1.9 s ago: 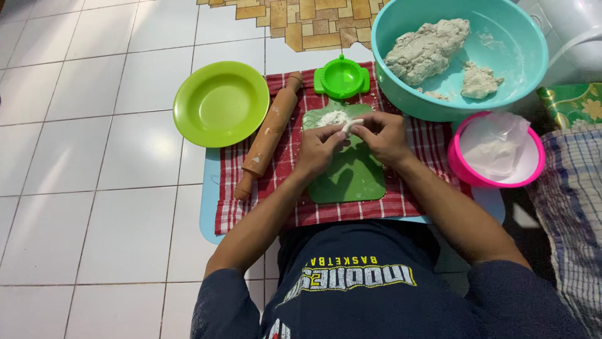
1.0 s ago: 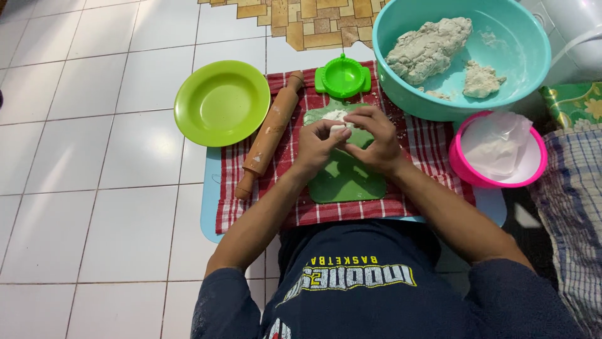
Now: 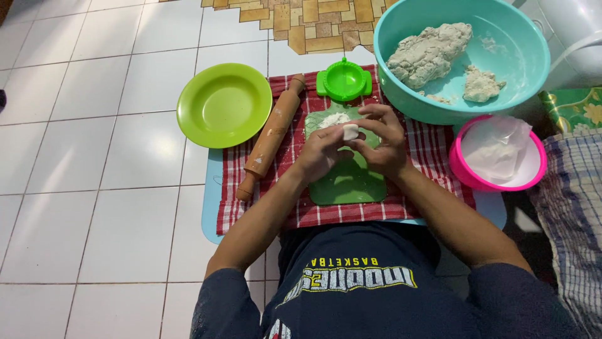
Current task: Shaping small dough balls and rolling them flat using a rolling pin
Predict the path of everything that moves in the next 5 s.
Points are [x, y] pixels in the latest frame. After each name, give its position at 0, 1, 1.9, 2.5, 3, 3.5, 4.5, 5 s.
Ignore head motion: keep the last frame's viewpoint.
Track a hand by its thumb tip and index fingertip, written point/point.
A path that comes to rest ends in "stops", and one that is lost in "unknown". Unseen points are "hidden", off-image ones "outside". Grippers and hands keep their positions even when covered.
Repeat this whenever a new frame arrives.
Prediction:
left hand: [343, 128]/[355, 123] [349, 136]/[350, 125] [345, 127]/[342, 122] [347, 128]/[346, 123] [344, 126]/[345, 128] [346, 125]/[344, 125] [349, 132]/[351, 129] [346, 130]/[348, 135]
right hand: [347, 137]/[351, 123] [342, 141]/[340, 124] [348, 137]/[345, 124] [347, 130]/[348, 123] [342, 144]/[346, 126] [344, 140]/[345, 119] [350, 130]/[351, 131] [348, 135]/[352, 137]

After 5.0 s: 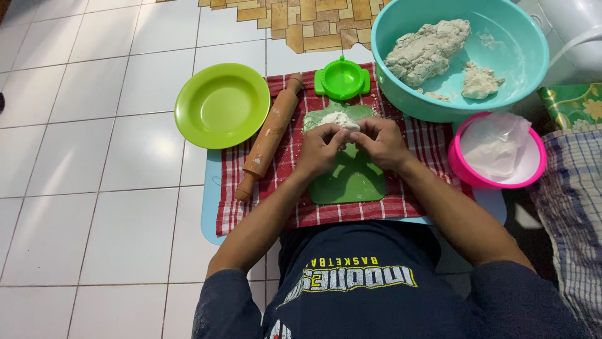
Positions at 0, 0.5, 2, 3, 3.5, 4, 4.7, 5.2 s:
left hand: [346, 129]/[348, 134] [347, 127]/[347, 127] [355, 143]/[346, 153] [346, 128]/[341, 150] [345, 128]/[344, 124] [343, 125]/[344, 133] [346, 130]/[344, 136] [347, 130]/[343, 138]
right hand: [348, 134]/[351, 135] [347, 141]/[354, 147] [355, 124]/[352, 131] [346, 135]/[351, 143] [347, 136]/[351, 137] [353, 129]/[355, 136] stops

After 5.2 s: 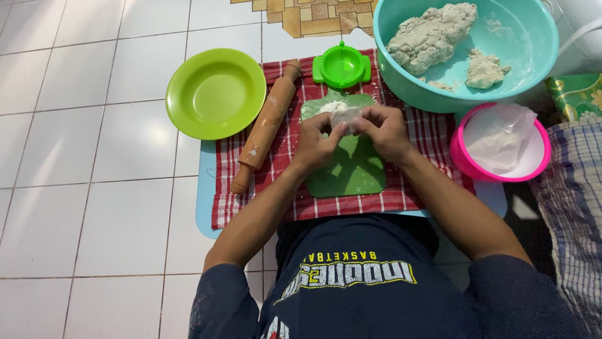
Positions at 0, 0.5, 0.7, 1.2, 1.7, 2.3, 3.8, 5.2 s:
left hand: [348, 121]/[343, 130] [346, 118]/[343, 122] [349, 121]/[347, 122] [344, 117]/[342, 124] [339, 114]/[338, 111] [339, 117]/[338, 115] [356, 132]/[341, 106] [342, 121]/[340, 108]
right hand: [351, 117]/[353, 124] [355, 112]/[356, 114] [352, 113]/[354, 115] [355, 112]/[354, 117] [348, 119]/[352, 125] [350, 118]/[355, 121] [354, 117]/[357, 119] [361, 112]/[353, 100]

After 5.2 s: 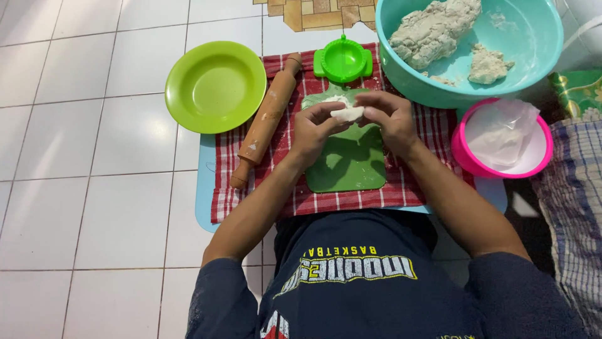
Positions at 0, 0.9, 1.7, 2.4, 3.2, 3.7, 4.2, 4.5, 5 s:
small white dough piece: [347, 114] [351, 108] [348, 115] [347, 116] [354, 151] [352, 131] [351, 86] [351, 78] [348, 85]
left hand: [344, 116]/[342, 103] [348, 115]/[347, 104] [344, 112]/[344, 102] [348, 121]/[343, 106] [365, 159]/[362, 142] [359, 132]/[356, 124] [345, 89]/[347, 87] [350, 78]/[350, 72] [345, 88]/[350, 82]
right hand: [364, 108]/[356, 96] [349, 114]/[354, 99] [347, 122]/[350, 106] [348, 125]/[348, 113] [364, 155]/[362, 133] [352, 145]/[358, 119] [350, 93]/[352, 68] [351, 81]/[351, 63] [347, 97]/[345, 73]

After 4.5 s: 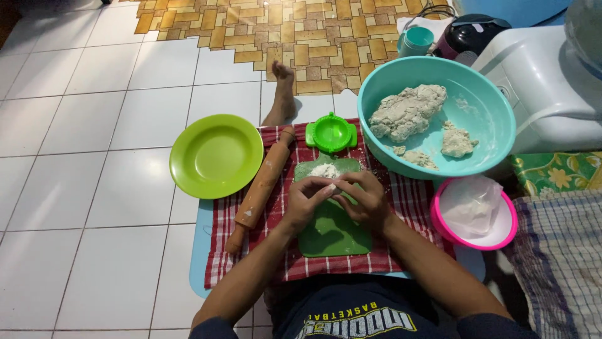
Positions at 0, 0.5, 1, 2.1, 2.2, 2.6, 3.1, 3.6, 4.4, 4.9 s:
left hand: [333, 186]/[333, 180] [329, 193]/[333, 186] [337, 176]/[340, 171] [335, 194]/[336, 185] [337, 194]/[335, 184] [338, 192]/[335, 183] [334, 188]/[333, 182] [337, 190]/[336, 189] [335, 192]/[335, 196] [340, 196]/[336, 197]
right hand: [333, 193]/[333, 181] [331, 204]/[328, 188] [341, 185]/[341, 173] [339, 195]/[339, 185] [339, 195]/[339, 187] [342, 190]/[341, 184] [341, 190]/[345, 173] [340, 188]/[339, 184] [337, 191]/[339, 191] [343, 186]/[342, 190]

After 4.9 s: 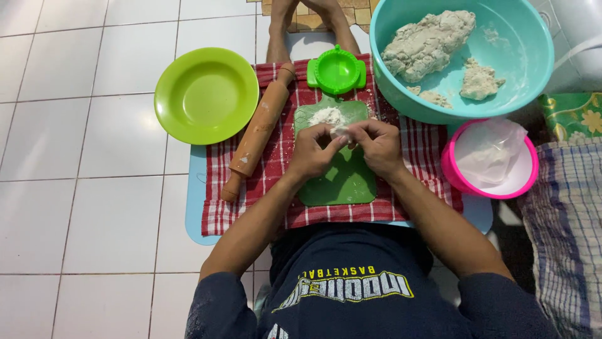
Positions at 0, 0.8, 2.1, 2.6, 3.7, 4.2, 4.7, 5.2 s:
left hand: [346, 136]/[341, 138] [346, 135]/[344, 138] [346, 134]/[345, 134] [342, 131]/[343, 133] [341, 131]/[340, 130] [342, 133]/[339, 127] [339, 128]/[337, 119] [337, 130]/[337, 120]
right hand: [349, 126]/[348, 131] [347, 134]/[347, 139] [347, 132]/[346, 131] [348, 130]/[347, 130] [347, 132]/[348, 123] [348, 130]/[350, 116] [353, 132]/[348, 122] [348, 133]/[351, 126]

